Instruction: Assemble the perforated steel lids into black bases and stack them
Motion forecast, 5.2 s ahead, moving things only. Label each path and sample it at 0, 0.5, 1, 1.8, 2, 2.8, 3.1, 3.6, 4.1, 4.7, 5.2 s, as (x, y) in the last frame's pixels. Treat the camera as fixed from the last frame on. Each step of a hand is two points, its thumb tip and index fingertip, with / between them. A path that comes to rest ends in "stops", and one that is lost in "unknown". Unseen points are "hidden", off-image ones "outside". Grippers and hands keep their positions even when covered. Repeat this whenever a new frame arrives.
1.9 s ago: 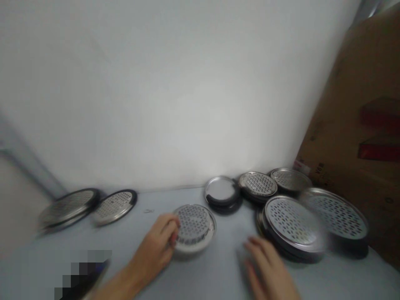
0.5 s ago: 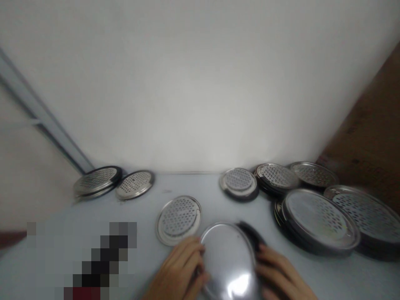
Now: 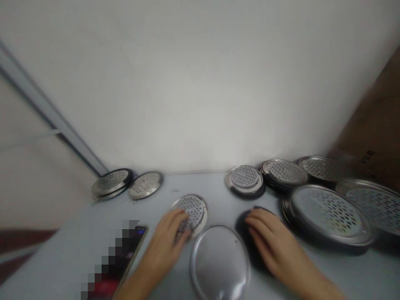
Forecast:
small perforated steel insert disc: (191, 212) (191, 211) (192, 213) (197, 215) (197, 217) (229, 268) (227, 264) (228, 268) stops
black plastic base: (255, 238) (268, 241) stops
left hand: (186, 229)/(189, 217) (189, 226)/(188, 212) (190, 225)/(191, 206) (196, 222)/(197, 198) (196, 220)/(195, 199) outside/(231, 238) outside/(225, 233) outside/(229, 250) outside/(229, 260) (213, 296)/(230, 257) (210, 297)/(227, 261)
right hand: (254, 230)/(244, 220) (238, 210)/(235, 217) (236, 227)/(231, 232) (236, 229)/(231, 233) (235, 228)/(232, 234) (238, 216)/(228, 218) (235, 217)/(229, 222) (233, 219)/(230, 225) (233, 221)/(231, 227) (233, 230)/(229, 231) (232, 231)/(228, 234)

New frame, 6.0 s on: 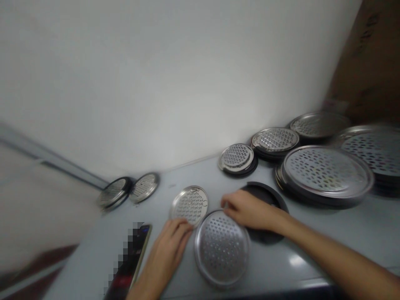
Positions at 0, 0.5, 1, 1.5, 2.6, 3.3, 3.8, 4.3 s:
perforated steel lid: (189, 208) (181, 208) (196, 220) (212, 233) (225, 245) (229, 239) (248, 223) (239, 226)
black plastic base: (264, 213) (264, 213) (264, 213) (264, 213) (264, 213) (263, 217) (265, 227) (260, 222)
left hand: (190, 234)/(194, 230) (160, 212)/(161, 212) unknown
right hand: (227, 210)/(223, 211) (226, 209)/(225, 215) (229, 212)/(223, 213) (224, 199)/(222, 209) (221, 211)/(227, 216) (241, 186)/(239, 189) (237, 179)/(233, 184) (261, 239)/(257, 197)

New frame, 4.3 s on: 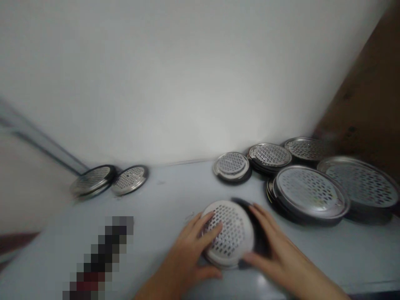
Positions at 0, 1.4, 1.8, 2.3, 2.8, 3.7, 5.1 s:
perforated steel lid: (227, 233) (220, 240) (201, 227) (188, 225) hidden hidden hidden
black plastic base: (249, 232) (236, 245) (214, 232) (204, 224) (198, 217) (196, 213) (199, 208)
small metal clip: (189, 217) (188, 215) (190, 205) (193, 194) (195, 183) (198, 224) (200, 231)
left hand: (219, 278)/(220, 224) (186, 212)/(189, 214) (203, 187)/(207, 187) (210, 192)/(211, 185) (193, 180)/(194, 178) (198, 225)/(199, 221) (197, 229)/(201, 235)
right hand: (247, 248)/(248, 207) (237, 274)/(237, 225) (227, 232)/(222, 221) (220, 224)/(217, 203) (196, 188)/(200, 189) (205, 226)/(201, 228) (212, 232)/(200, 235)

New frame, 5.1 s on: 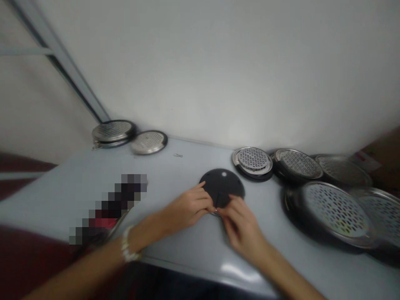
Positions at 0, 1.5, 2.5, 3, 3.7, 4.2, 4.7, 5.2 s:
perforated steel lid: hidden hidden (210, 169) (184, 154) (151, 135) stops
black plastic base: (222, 190) (224, 190) (216, 172) (191, 157) (159, 139) stops
small perforated steel insert disc: (253, 158) (253, 158) (253, 158) (253, 158) (253, 158) (237, 166) (213, 178) (215, 207)
perforated steel lid: (252, 163) (252, 163) (252, 163) (252, 163) (252, 163) (238, 170) (215, 184) (214, 213)
black plastic base: (256, 175) (256, 175) (256, 175) (256, 175) (256, 175) (247, 186) (242, 183) (260, 179)
left hand: (212, 208)/(214, 214) (220, 208)/(221, 211) (197, 179)/(197, 166) unknown
right hand: (227, 215)/(215, 214) (232, 210)/(222, 213) (246, 227)/(235, 219) (243, 217)/(233, 213) (257, 192)/(249, 190) (259, 188)/(253, 182) (254, 185)/(251, 180) (247, 193)/(251, 176)

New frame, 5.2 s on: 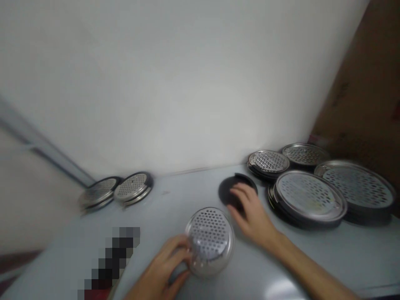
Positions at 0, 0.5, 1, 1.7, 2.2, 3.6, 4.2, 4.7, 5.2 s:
small perforated steel insert disc: (209, 233) (214, 238) (214, 234) (214, 225) (217, 224) (218, 240) (219, 241) (220, 246) (220, 246)
perforated steel lid: (209, 240) (210, 244) (211, 240) (211, 233) (208, 233) (177, 214) (178, 216) (177, 212) (165, 206)
plain steel dish: (210, 258) (219, 248) stops
left hand: (184, 268)/(193, 267) (186, 235)/(192, 225) (194, 219)/(198, 217) (196, 212)/(197, 210) (195, 215)/(195, 212) (175, 232)/(177, 219) (205, 273)/(203, 242) (176, 234)/(178, 233) (158, 220)/(153, 222)
right hand: (231, 208)/(230, 190) (222, 269)/(210, 219) (224, 265)/(211, 215) (224, 252)/(213, 206) (225, 252)/(216, 207) (226, 273)/(212, 231) (229, 242)/(209, 225) (227, 228)/(214, 220) (224, 230)/(216, 224)

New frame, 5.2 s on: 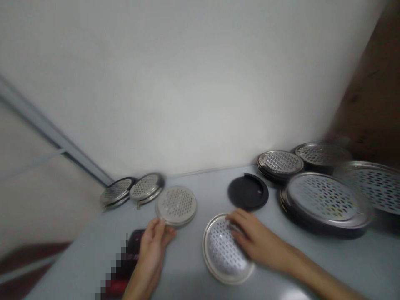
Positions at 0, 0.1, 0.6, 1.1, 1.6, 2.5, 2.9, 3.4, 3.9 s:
perforated steel lid: (176, 206) (179, 207) (211, 231) (224, 241) (229, 250) (202, 231) (206, 229) (222, 225) (224, 224)
black plastic base: (248, 192) (248, 192) (248, 192) (248, 192) (248, 192) (245, 192) (235, 201) (236, 225) (236, 225)
left hand: (169, 219)/(166, 220) (169, 219)/(165, 220) (194, 238)/(195, 229) (200, 241)/(203, 230) (222, 272)/(214, 236) (202, 254)/(188, 227) (206, 257)/(191, 227) (220, 255)/(211, 219) (226, 255)/(214, 217)
right hand: (234, 232)/(225, 225) (235, 232)/(225, 225) (240, 223)/(234, 225) (243, 288)/(236, 230) (241, 297)/(237, 233) (252, 194)/(245, 178) (251, 199)/(239, 183) (237, 206)/(230, 202) (237, 206)/(230, 203)

